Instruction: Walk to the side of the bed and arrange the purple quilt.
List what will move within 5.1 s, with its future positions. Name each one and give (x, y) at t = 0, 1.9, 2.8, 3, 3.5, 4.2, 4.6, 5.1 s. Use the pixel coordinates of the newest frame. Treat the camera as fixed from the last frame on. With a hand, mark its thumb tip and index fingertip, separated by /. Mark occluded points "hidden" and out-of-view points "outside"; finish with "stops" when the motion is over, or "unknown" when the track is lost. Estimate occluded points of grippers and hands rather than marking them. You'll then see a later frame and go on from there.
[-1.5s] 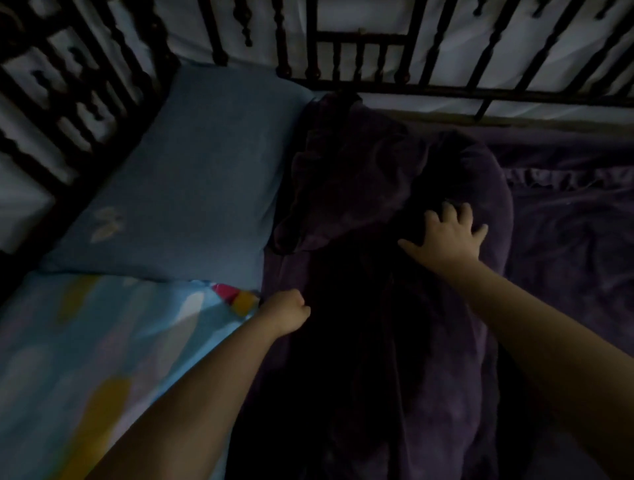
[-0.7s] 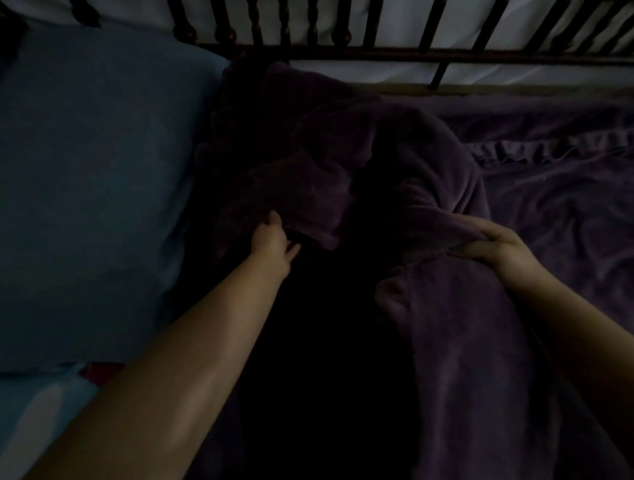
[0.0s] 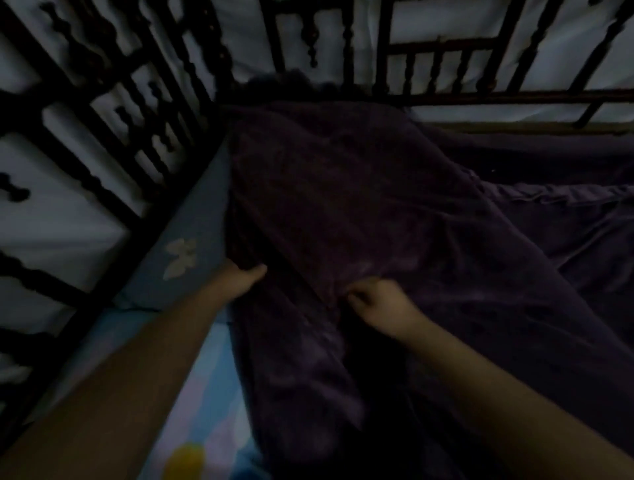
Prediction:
purple quilt: (406, 277) (332, 228) (335, 199) (340, 211) (333, 225) (344, 292) (339, 335) (280, 290)
left hand: (268, 267)/(248, 256) (271, 225)/(254, 211) (266, 219)/(262, 216) (261, 220)/(258, 218) (261, 225)/(257, 221) (287, 304)/(276, 275) (223, 386)/(214, 346) (165, 279)/(165, 272)
right hand: (348, 297)/(343, 293) (370, 209)/(371, 211) (377, 89)/(376, 80) (337, 128)/(356, 110) (295, 216)/(304, 191) (347, 360)/(349, 328) (273, 374)/(281, 337) (245, 299)/(264, 290)

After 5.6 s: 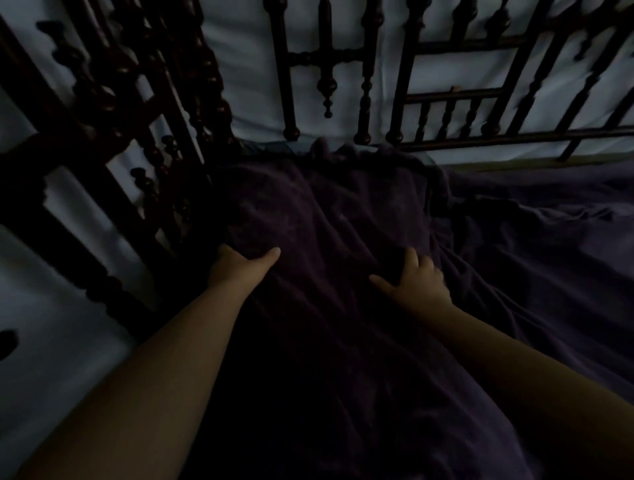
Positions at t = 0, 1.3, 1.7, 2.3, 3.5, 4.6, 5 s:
purple quilt: (406, 307) (361, 278) (395, 307) outside hidden hidden hidden
left hand: (280, 245)/(235, 246) (244, 260)/(238, 233) (289, 338)/(272, 305) outside unknown
right hand: (368, 279)/(408, 245) (295, 287)/(309, 260) (346, 335)/(350, 303) outside unknown

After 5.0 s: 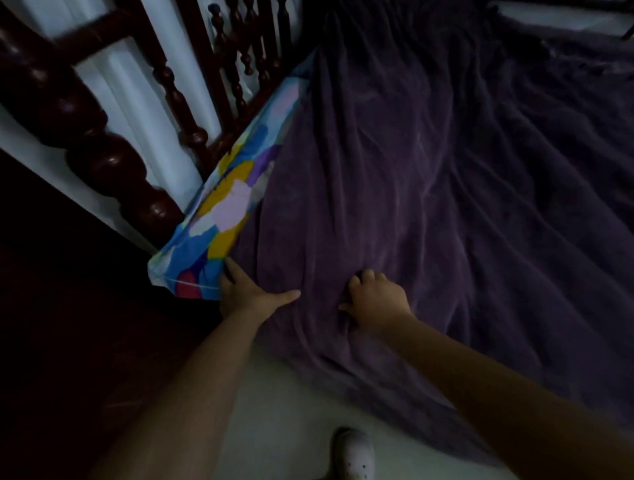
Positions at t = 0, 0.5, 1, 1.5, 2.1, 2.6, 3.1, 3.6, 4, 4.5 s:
purple quilt: (446, 208) (396, 208) (392, 216) (406, 205) (396, 201) (420, 213) (549, 227) outside outside outside
left hand: (296, 291)/(222, 260) (218, 216)/(208, 176) (166, 274)/(161, 252) (280, 224)/(274, 196) (291, 222)/(284, 198) (301, 227)/(313, 204) (491, 301)/(481, 289) outside outside outside
right hand: (338, 298)/(352, 278) (330, 255)/(347, 279) (257, 322)/(268, 309) (308, 266)/(318, 239) (328, 263)/(343, 254) (378, 266)/(381, 250) outside outside outside outside

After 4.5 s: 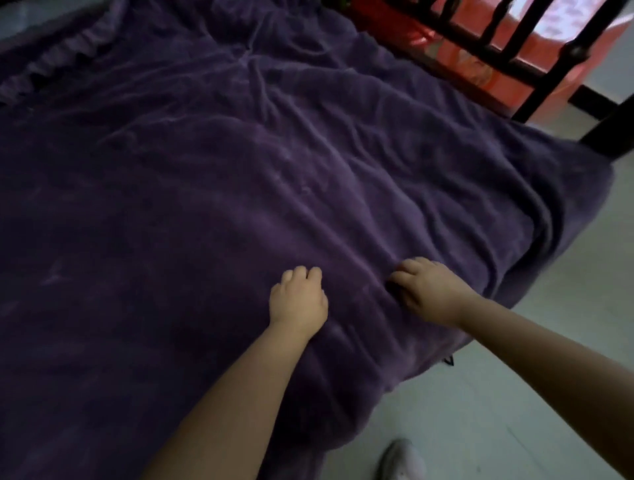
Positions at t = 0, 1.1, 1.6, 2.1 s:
purple quilt: (248, 208) (367, 148) (387, 169) (333, 177)
left hand: (322, 286)/(315, 269) (514, 193)/(481, 169) (535, 190)/(502, 169) (431, 193)/(411, 182)
right hand: (397, 290)/(384, 274) (546, 122)/(528, 101) (566, 125)/(539, 116) (508, 142)/(499, 133)

